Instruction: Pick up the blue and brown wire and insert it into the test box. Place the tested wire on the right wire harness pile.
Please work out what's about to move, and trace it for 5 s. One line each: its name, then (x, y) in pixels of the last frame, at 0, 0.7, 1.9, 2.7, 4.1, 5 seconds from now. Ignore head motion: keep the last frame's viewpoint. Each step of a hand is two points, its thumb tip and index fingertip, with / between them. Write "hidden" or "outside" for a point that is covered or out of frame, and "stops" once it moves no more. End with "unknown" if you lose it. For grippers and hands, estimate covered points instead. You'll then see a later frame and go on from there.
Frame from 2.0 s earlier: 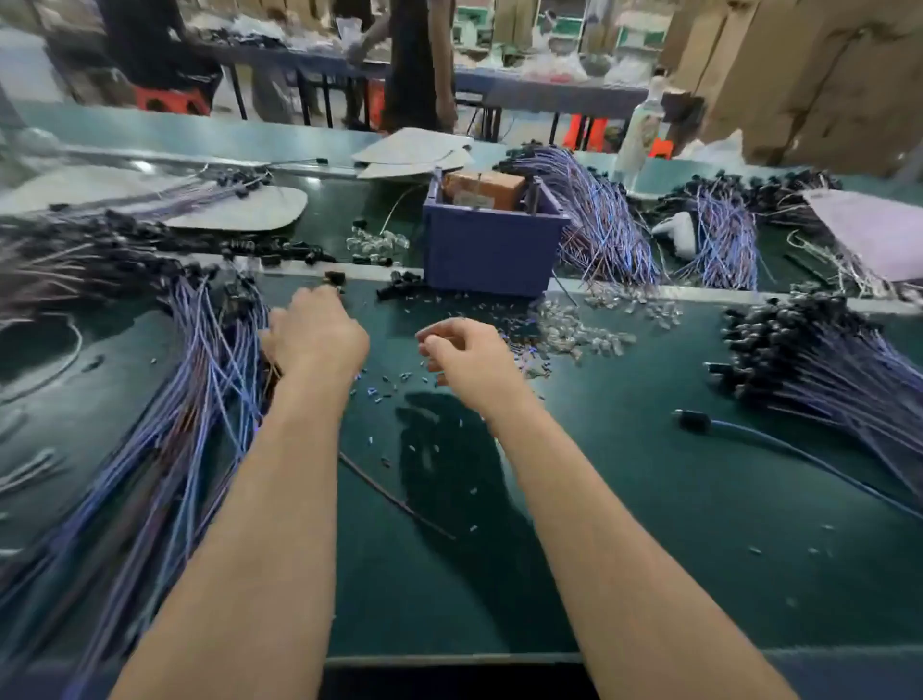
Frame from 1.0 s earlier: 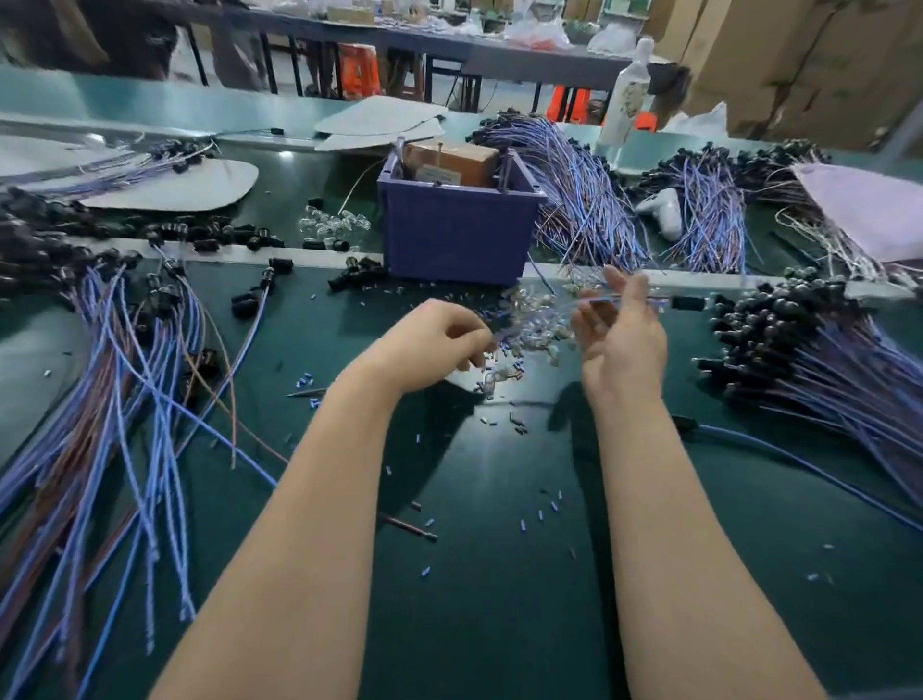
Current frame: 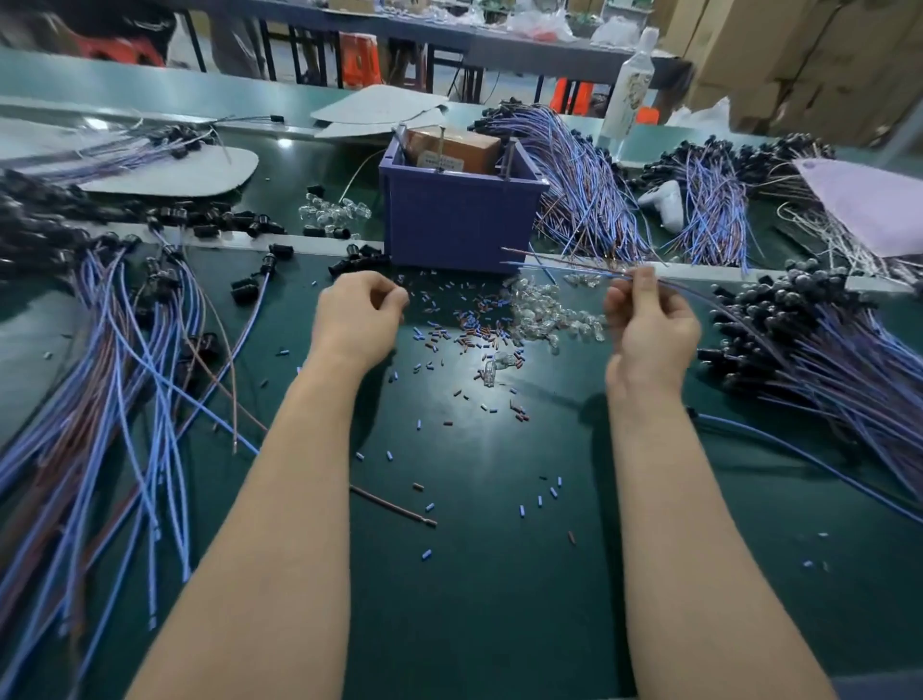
blue and brown wire with black lamp socket: (646, 277) (555, 322) (501, 338) (499, 344) (905, 435) hidden
blue and brown wire with black lamp socket: (816, 455) (816, 455) (816, 455) (816, 455) (816, 455) (851, 391)
left hand: (402, 285)/(411, 295) (471, 269)/(489, 282) (441, 282)/(426, 229) (448, 283)/(443, 239) (862, 388)/(859, 415) (815, 366)/(797, 373)
right hand: (632, 262)/(626, 274) (507, 277)/(509, 319) (515, 298)/(528, 250) (504, 303)/(500, 263) outside (842, 391)/(821, 381)

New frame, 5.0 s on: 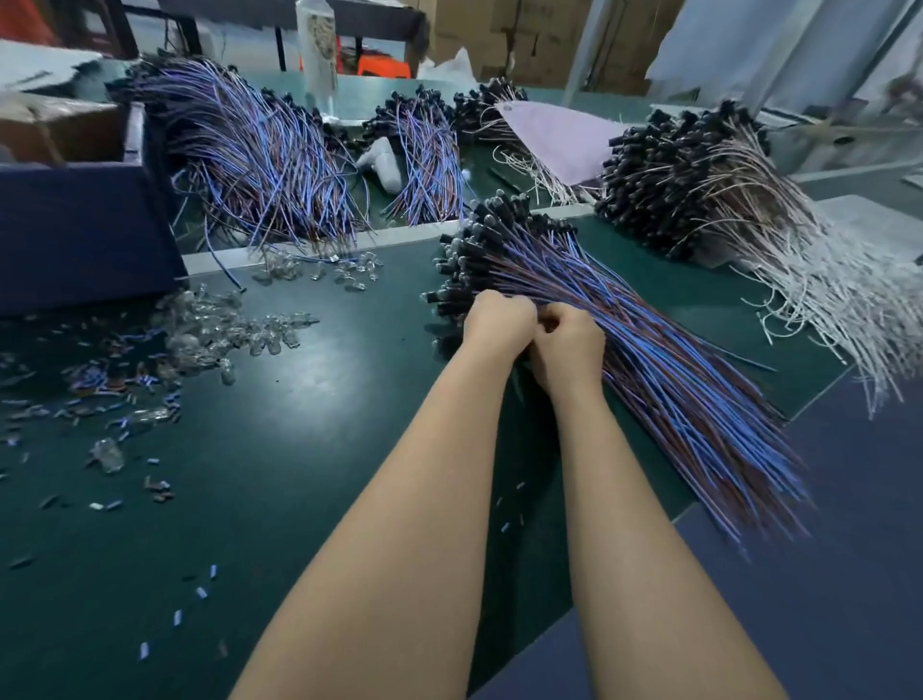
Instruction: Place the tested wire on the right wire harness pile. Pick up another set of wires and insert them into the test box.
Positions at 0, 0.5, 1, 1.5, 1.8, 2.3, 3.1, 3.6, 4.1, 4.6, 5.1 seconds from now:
blue and brown wire with black lamp socket: hidden hidden hidden outside outside (32, 292) (192, 294) (214, 286) (137, 307) outside (4, 352)
left hand: (511, 310)/(507, 318) (317, 282)/(329, 297) outside outside outside (101, 292)/(138, 317) (33, 343)/(61, 357) outside outside outside outside
right hand: (538, 326)/(526, 320) (340, 320)/(338, 341) outside outside outside (124, 273)/(92, 297) (262, 262)/(238, 279) (286, 271)/(267, 285) (248, 281)/(226, 295) (106, 290)/(66, 336) outside

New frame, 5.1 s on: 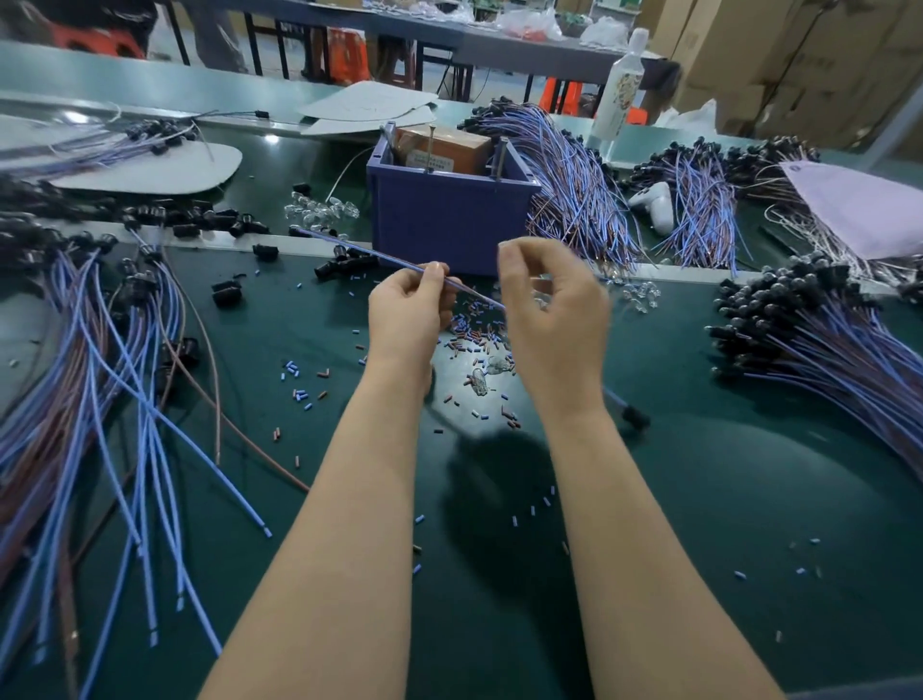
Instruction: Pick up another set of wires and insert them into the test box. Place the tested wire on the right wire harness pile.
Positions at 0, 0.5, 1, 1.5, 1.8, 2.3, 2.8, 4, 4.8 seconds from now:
blue and brown wire with black lamp socket: (473, 293) (490, 314) (485, 336) (486, 340) (486, 339) (486, 340) (486, 341) outside hidden
left hand: (437, 266)/(453, 273) (474, 282)/(483, 284) (460, 291)/(470, 298) (473, 300)/(475, 310) (476, 300)/(477, 310) (476, 299)/(482, 306) (478, 295)/(485, 305) (907, 294)/outside (633, 277)/(652, 266)
right hand: (504, 245)/(492, 258) (503, 291)/(494, 295) (507, 308)/(500, 293) (502, 315)/(492, 312) (500, 317)/(489, 318) (496, 320)/(487, 322) (497, 320)/(485, 322) outside (668, 314)/(667, 306)

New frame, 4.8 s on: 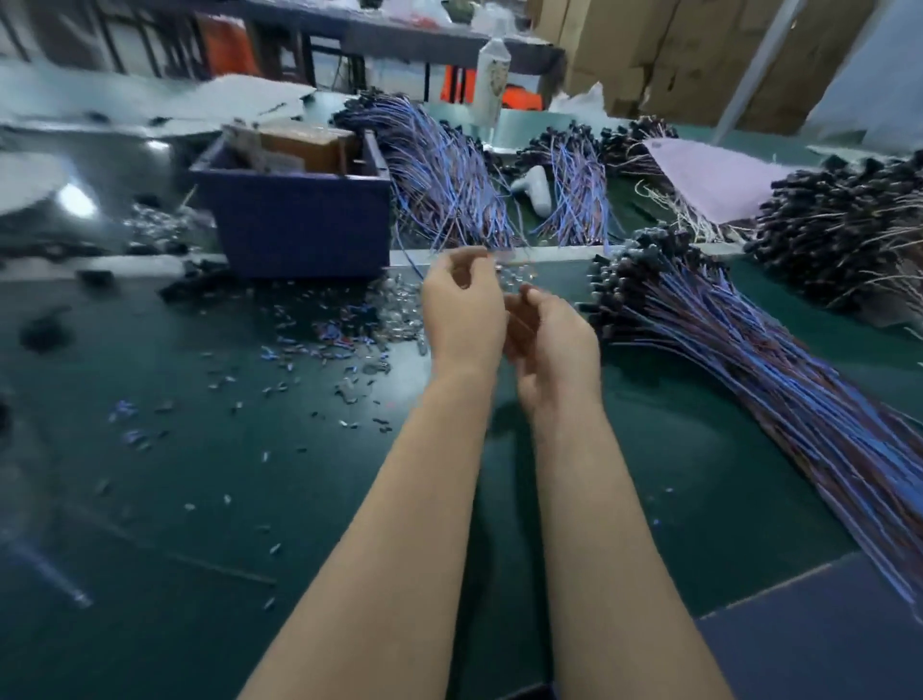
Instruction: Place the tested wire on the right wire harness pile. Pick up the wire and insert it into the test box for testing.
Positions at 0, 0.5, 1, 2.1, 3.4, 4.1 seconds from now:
blue and brown wire with black lamp socket: hidden hidden (181, 261) (351, 392) (420, 277) (435, 263)
left hand: (479, 266)/(492, 253) outside (68, 249)/(126, 280) (418, 385)/(408, 422) (384, 282)/(387, 317) (358, 304)/(368, 312)
right hand: (522, 298)/(516, 290) (47, 386)/(64, 382) (172, 253)/(165, 258) (330, 332)/(327, 366) (475, 254)/(464, 247) (387, 278)/(380, 287)

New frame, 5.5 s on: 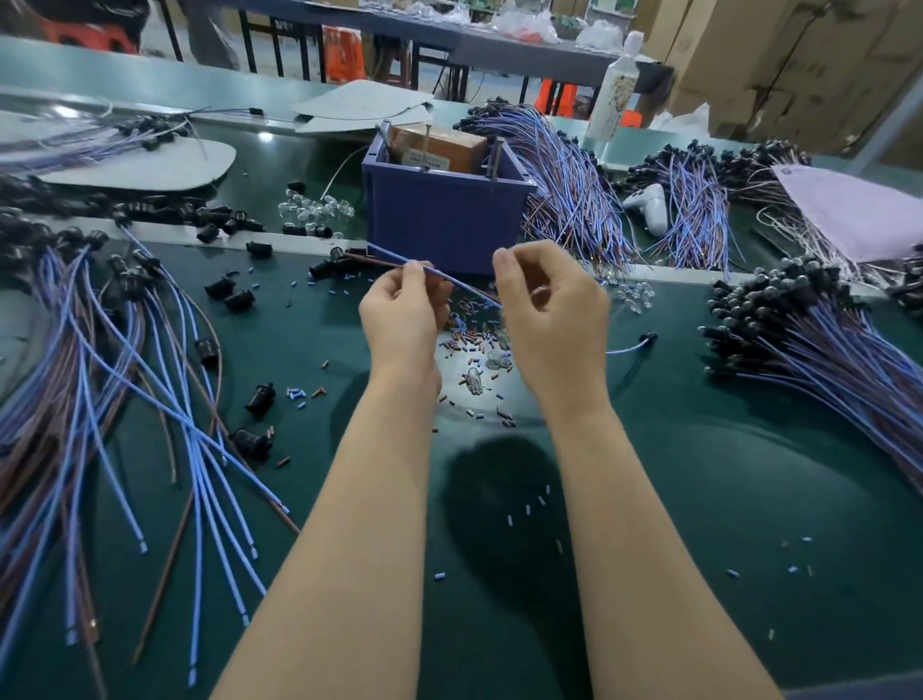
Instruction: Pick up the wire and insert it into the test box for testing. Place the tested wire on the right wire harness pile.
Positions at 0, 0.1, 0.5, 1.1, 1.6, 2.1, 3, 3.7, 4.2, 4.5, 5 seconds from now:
blue and brown wire with black lamp socket: (490, 300) (482, 295) (490, 319) (487, 334) (483, 334) (485, 334) (533, 238) outside (891, 428) hidden hidden
left hand: (414, 264)/(431, 269) (396, 263)/(416, 266) (478, 288)/(494, 291) (447, 275)/(460, 266) (443, 277)/(454, 267) (449, 279)/(462, 268) (532, 206)/(544, 216) (922, 329)/outside (835, 379)/(831, 409) (721, 272)/(746, 286) (160, 256)/(165, 242)
right hand: (498, 251)/(488, 270) (480, 283)/(478, 287) (482, 300)/(476, 310) (503, 295)/(499, 270) (499, 294)/(495, 272) (494, 298)/(489, 277) (514, 271)/(504, 282) outside (921, 437)/(886, 424) (733, 341)/(735, 330) (233, 343)/(240, 354)

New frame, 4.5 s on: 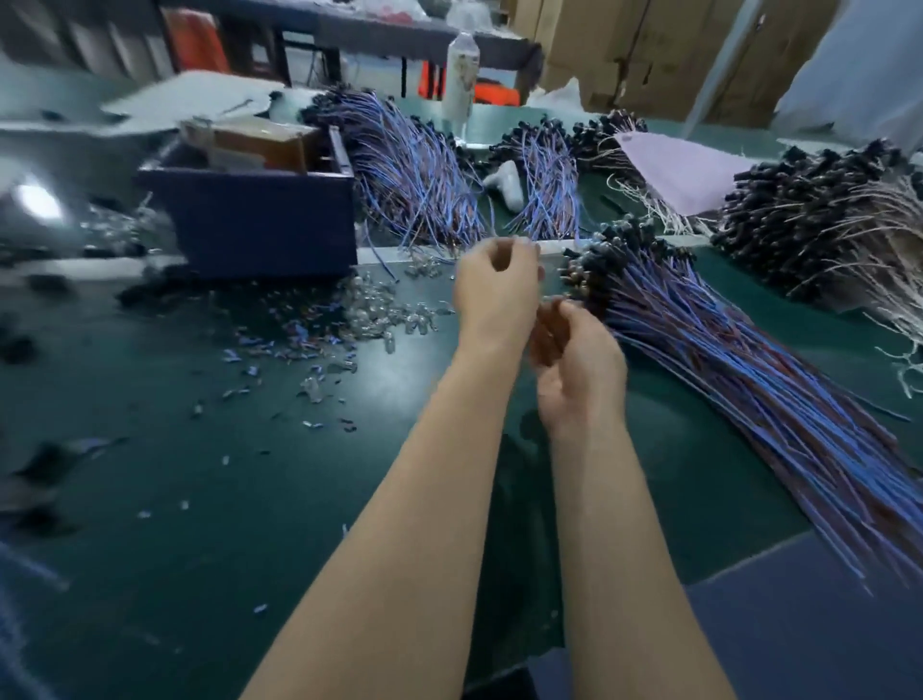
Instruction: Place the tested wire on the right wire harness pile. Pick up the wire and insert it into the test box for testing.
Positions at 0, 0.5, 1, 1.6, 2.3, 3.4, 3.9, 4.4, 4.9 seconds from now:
blue and brown wire with black lamp socket: hidden hidden hidden outside (375, 249) (495, 274) (422, 322) (330, 312) (328, 334)
left hand: (524, 246)/(543, 257) outside outside outside (351, 253)/(369, 279) (242, 287)/(264, 307) (312, 276)/(332, 278) (260, 264)/(276, 264) (270, 275)/(294, 284)
right hand: (553, 308)/(549, 299) outside/(4, 414) outside outside (410, 217)/(402, 226) (451, 257)/(446, 265) (329, 282)/(313, 299) (313, 297)/(306, 307) (354, 290)/(349, 283)

